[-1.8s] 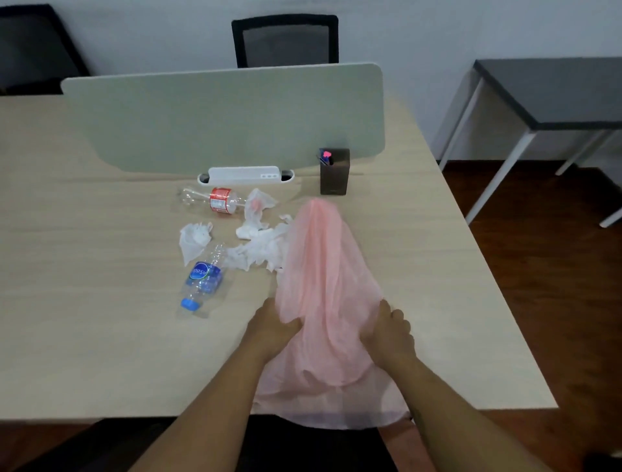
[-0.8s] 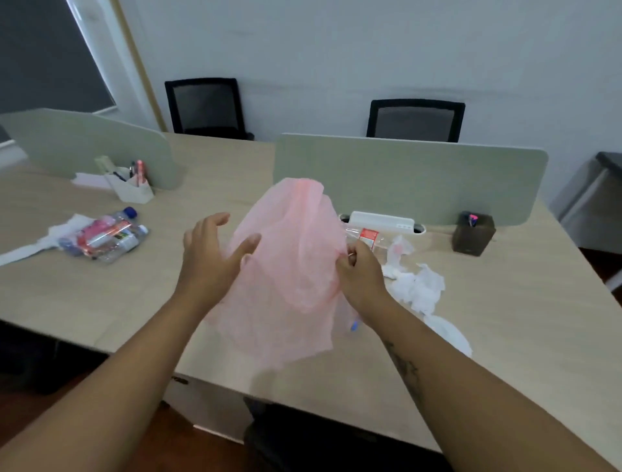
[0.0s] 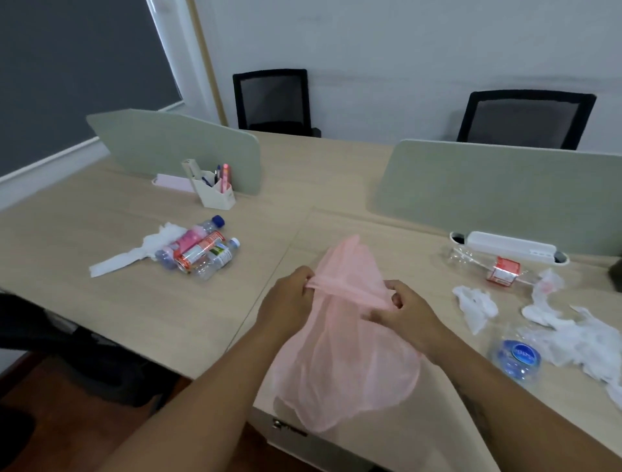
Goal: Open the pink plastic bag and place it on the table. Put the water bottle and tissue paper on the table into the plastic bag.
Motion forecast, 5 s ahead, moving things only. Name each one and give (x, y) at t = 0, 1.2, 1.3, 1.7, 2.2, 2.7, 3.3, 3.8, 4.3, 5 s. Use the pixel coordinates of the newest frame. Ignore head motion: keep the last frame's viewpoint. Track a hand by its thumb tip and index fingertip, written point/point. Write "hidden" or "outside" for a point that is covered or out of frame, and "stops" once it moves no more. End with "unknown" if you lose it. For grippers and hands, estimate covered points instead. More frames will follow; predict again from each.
pink plastic bag: (345, 336) (349, 238) (358, 250) (385, 264) (402, 265) (398, 262) (406, 258) (411, 262) (411, 260) (403, 254)
blue-label water bottle: (516, 358) (516, 358) (516, 358) (511, 350) (410, 275) (419, 269) stops
small crumpled white tissue: (475, 307) (475, 307) (475, 307) (475, 307) (475, 307) (469, 299) (430, 266) (430, 266) hidden hidden
large crumpled white tissue: (578, 343) (578, 343) (578, 343) (578, 343) (578, 343) (578, 343) (578, 343) (518, 328) (429, 277) (429, 277)
small white tissue wad: (540, 315) (540, 315) (540, 315) (540, 315) (540, 315) (540, 315) (540, 315) (499, 302) (496, 309) (492, 320)
left hand: (309, 284)/(313, 288) (323, 187)/(318, 194) (336, 198)/(335, 203) (385, 222)/(384, 228) (404, 233)/(396, 245) (395, 222)/(396, 234) (425, 229)/(423, 243) (432, 237)/(428, 250) (429, 229)/(427, 243) (413, 224)/(416, 235)
right hand: (361, 314)/(374, 292) (421, 270)/(436, 279) (414, 289)/(457, 294) (492, 359)/(541, 352) (399, 295)/(421, 277) (467, 315)/(474, 304) (443, 277)/(477, 261) (499, 329)/(495, 331) (460, 297)/(477, 289) (492, 317)/(489, 311)

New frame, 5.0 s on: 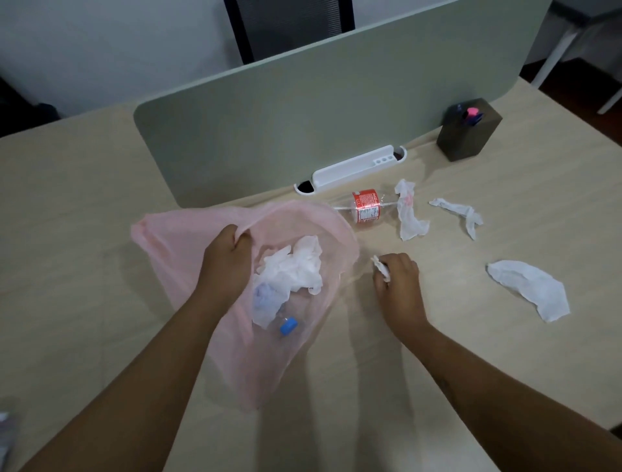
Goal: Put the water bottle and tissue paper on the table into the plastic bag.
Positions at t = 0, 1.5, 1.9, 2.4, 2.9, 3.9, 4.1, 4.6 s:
pink plastic bag: (253, 287) (264, 280) (257, 288) (251, 292) (261, 287) (253, 304) (251, 302) (183, 204)
red-label clear bottle: (362, 206) (362, 206) (362, 206) (362, 206) (378, 207) (279, 256) stops
pink-stained white tissue scraps: (408, 210) (408, 210) (408, 230) (314, 256) (308, 254) hidden hidden hidden
left hand: (241, 231)/(255, 241) (254, 227)/(263, 239) (244, 231)/(256, 247) (230, 228)/(240, 240) (230, 224)/(241, 236) (216, 231)/(215, 239) (176, 223)/(181, 241) outside
right hand: (381, 273)/(376, 268) (397, 221)/(433, 194) (415, 244)/(410, 252) (309, 264)/(315, 239) (386, 238)/(407, 218) (347, 266)/(365, 263) (345, 247)/(340, 250) (324, 70)/(321, 95)

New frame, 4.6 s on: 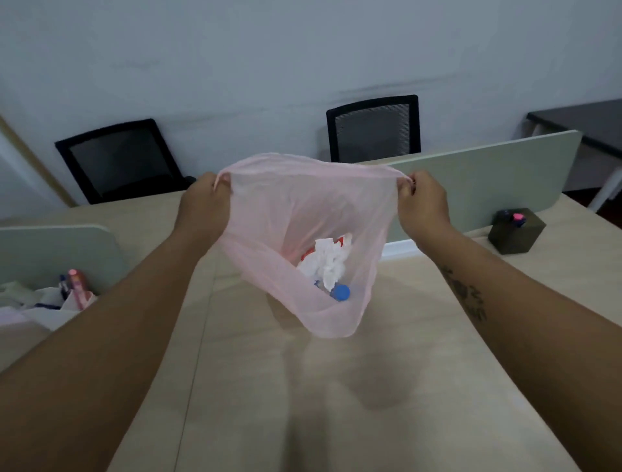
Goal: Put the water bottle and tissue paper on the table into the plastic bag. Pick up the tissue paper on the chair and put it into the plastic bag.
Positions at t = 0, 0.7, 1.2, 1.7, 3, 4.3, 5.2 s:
pink plastic bag: (313, 238) (341, 338) (337, 335) (364, 353) (488, 378) (405, 392) (377, 420)
bunch of white tissue scraps: hidden hidden outside outside outside (556, 416) (365, 393)
left hand: (222, 174)/(226, 192) (380, 373)/(370, 374) (357, 438)/(365, 412) (401, 459)/(417, 449) (483, 424)/(492, 425) (449, 362)/(451, 372) (397, 338)/(398, 355)
right hand: (408, 178)/(404, 190) outside outside outside outside (588, 460)/(589, 428) (492, 454)/(504, 424)

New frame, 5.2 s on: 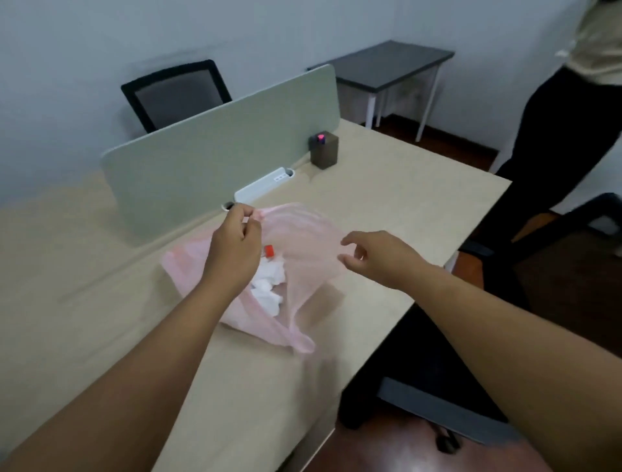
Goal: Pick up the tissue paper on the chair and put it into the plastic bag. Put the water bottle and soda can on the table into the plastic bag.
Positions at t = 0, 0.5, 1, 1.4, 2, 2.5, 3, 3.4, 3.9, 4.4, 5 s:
pink plastic bag: (267, 272) (307, 288) (313, 288) (316, 286) (299, 303) (166, 373) (109, 382) (121, 353) (145, 350) (135, 360) (129, 368)
black mesh office chair: (505, 341) (505, 341) (519, 322) (495, 297) (510, 292) hidden hidden hidden hidden hidden hidden
white-capped clear water bottle: hidden hidden hidden outside outside outside outside (96, 368) stops
red and orange soda can: hidden hidden hidden hidden outside outside outside outside outside (77, 378) (75, 390)
left hand: (256, 211)/(262, 222) (302, 242)/(299, 244) (298, 252)/(294, 254) (291, 260)/(288, 261) (256, 286)/(254, 280) outside outside (71, 420)/(62, 380) outside (94, 407)/(86, 365) outside
right hand: (339, 257)/(342, 242) outside (601, 403)/outside (467, 358)/(486, 368) (376, 328)/(370, 283) (168, 376)/(159, 380) (102, 364)/(100, 359) (109, 318)/(122, 305) (97, 356)/(104, 347) (119, 322)/(137, 322) (116, 347)/(133, 352)

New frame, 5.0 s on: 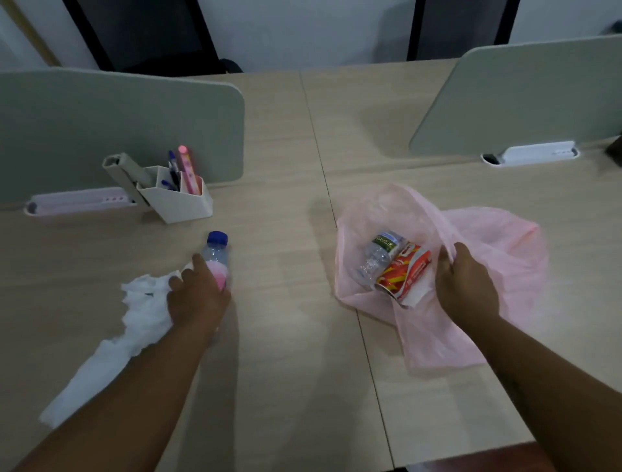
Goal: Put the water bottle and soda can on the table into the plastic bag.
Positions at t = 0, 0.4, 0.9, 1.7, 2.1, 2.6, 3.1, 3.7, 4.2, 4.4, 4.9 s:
pink plastic bag: (437, 272) (442, 276) (423, 279) (415, 274) (305, 227) (286, 246) (288, 241) (283, 241) (297, 238) (299, 234) (247, 199)
pink-label bottle with blue cap: (214, 272) (376, 280) (483, 280) (275, 291) stops
long white tissue strip: (126, 336) (126, 336) (126, 336) (126, 336) (126, 336) (126, 336) (135, 297) (252, 261) (276, 247) (223, 226) (223, 226)
left hand: (226, 288)/(193, 257) (381, 308)/(380, 261) (486, 289)/(497, 262) (331, 232)/(335, 242) (190, 199)/(204, 202) (191, 340)/(138, 290) (133, 299)/(123, 289) (179, 311)/(154, 290) (213, 276)/(214, 268) (226, 243)/(205, 226) (13, 156)/(36, 163)
right hand: (441, 249)/(441, 261) (516, 233)/(510, 247) (547, 244)/(537, 253) (543, 232)/(536, 237) (383, 180)/(375, 167) (315, 235)/(308, 210) (293, 189)/(295, 186) (308, 179)/(304, 180) (325, 181)/(319, 183) (328, 174)/(321, 169) (316, 105)/(311, 113)

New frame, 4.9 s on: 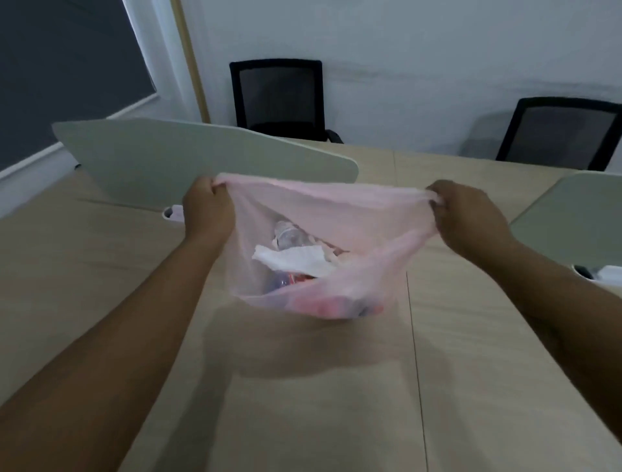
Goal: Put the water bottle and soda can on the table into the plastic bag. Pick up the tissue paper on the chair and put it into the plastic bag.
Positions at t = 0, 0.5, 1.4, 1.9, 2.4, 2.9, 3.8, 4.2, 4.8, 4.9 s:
pink plastic bag: (326, 248) (287, 260) (269, 303) (257, 292) (257, 292) (257, 292) (257, 292) (257, 292) (285, 288) (275, 291)
bunch of crumpled white tissues: hidden hidden outside outside outside outside outside outside (105, 445) (132, 395)
left hand: (213, 187)/(219, 193) (192, 220)/(194, 236) outside outside outside outside outside outside outside (94, 444)/(77, 452)
right hand: (437, 197)/(428, 202) (409, 226)/(392, 211) (252, 431)/(255, 413) (219, 441)/(206, 415) (198, 422)/(184, 394) (201, 414)/(189, 387) (198, 416)/(187, 389) (197, 415)/(184, 392) (217, 343)/(223, 340) (241, 310)/(247, 320)

